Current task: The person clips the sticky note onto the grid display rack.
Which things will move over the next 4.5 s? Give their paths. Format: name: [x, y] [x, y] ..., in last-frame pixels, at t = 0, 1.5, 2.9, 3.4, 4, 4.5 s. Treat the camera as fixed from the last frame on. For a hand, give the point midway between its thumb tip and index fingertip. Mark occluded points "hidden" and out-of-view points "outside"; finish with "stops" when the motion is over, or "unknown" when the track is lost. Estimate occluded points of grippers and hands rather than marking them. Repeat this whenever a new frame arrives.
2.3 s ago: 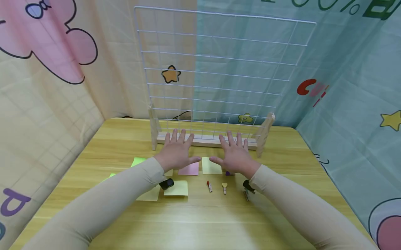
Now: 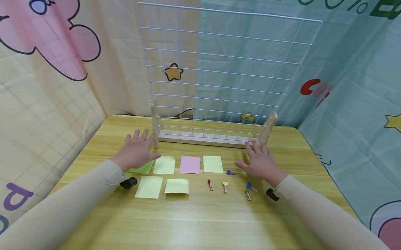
bright green sticky note: [142, 167] [142, 167] [143, 165] [142, 166] [141, 165] [137, 158]
left hand: [156, 145] [132, 157] [137, 161] [137, 162] [134, 158] [130, 150]
right hand: [240, 153] [258, 162] [256, 169] [256, 170] [259, 170] [259, 165]

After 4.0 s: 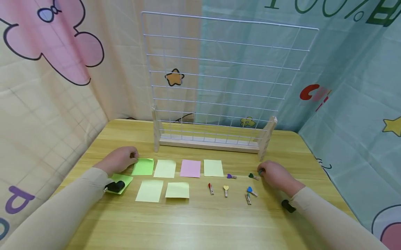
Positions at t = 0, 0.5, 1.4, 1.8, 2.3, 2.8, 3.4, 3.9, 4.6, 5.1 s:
bright green sticky note: [143, 167] [140, 160] [149, 141] [154, 135] [162, 126] [165, 117] [168, 108] [173, 104] [173, 100] [174, 99]
teal heart clip: [261, 173] [259, 167] [250, 161] [245, 159] [238, 154] [233, 152] [229, 150] [224, 146] [213, 137] [198, 117]
left hand: [135, 161] [131, 153] [139, 132] [145, 126] [152, 117] [156, 107] [159, 97] [164, 93] [165, 89] [165, 88]
right hand: [259, 174] [259, 169] [250, 161] [244, 160] [238, 156] [233, 154] [229, 151] [224, 148] [212, 137] [197, 117]

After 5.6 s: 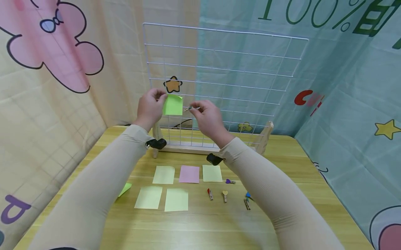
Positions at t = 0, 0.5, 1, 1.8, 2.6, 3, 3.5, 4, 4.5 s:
teal heart clip: [189, 108] [187, 100] [182, 96] stops
right hand: [188, 108] [186, 100] [181, 94] stops

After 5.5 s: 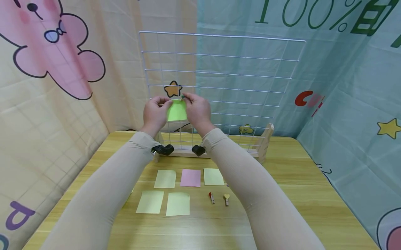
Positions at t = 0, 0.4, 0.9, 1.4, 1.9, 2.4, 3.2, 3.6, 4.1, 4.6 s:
left hand: [169, 100] [169, 101] [169, 100] [169, 100] [169, 100] [168, 100] [165, 100] [164, 101] [160, 105] [159, 116]
right hand: [181, 95] [179, 95] [179, 94] [179, 93] [178, 94] [178, 95] [185, 96] [192, 102] [202, 116] [213, 130]

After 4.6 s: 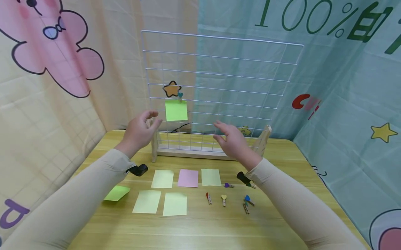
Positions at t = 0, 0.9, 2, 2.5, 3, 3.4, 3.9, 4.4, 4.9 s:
left hand: [158, 116] [161, 137] [162, 160] unknown
right hand: [212, 130] [223, 146] [237, 162] [241, 168] [243, 173] [245, 178] [247, 183] [248, 186] [250, 187]

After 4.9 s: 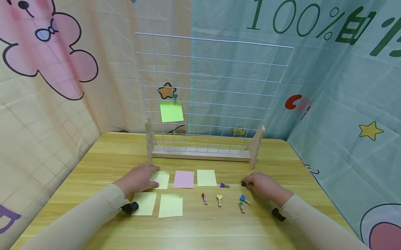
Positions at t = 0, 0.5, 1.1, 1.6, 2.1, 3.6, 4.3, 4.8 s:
pale yellow sticky note: [160, 180] [159, 180] [159, 180] [158, 180] [160, 179] [186, 149] [194, 130] [194, 123]
dark green heart clip: [244, 183] [244, 183] [245, 184] [245, 184] [246, 182] [246, 178] [246, 175] [246, 171]
left hand: [157, 178] [156, 179] [155, 178] [154, 176] [156, 169] [181, 143] [186, 120] [186, 111]
right hand: [245, 186] [244, 187] [245, 187] [244, 188] [244, 186] [243, 181] [243, 178] [244, 175]

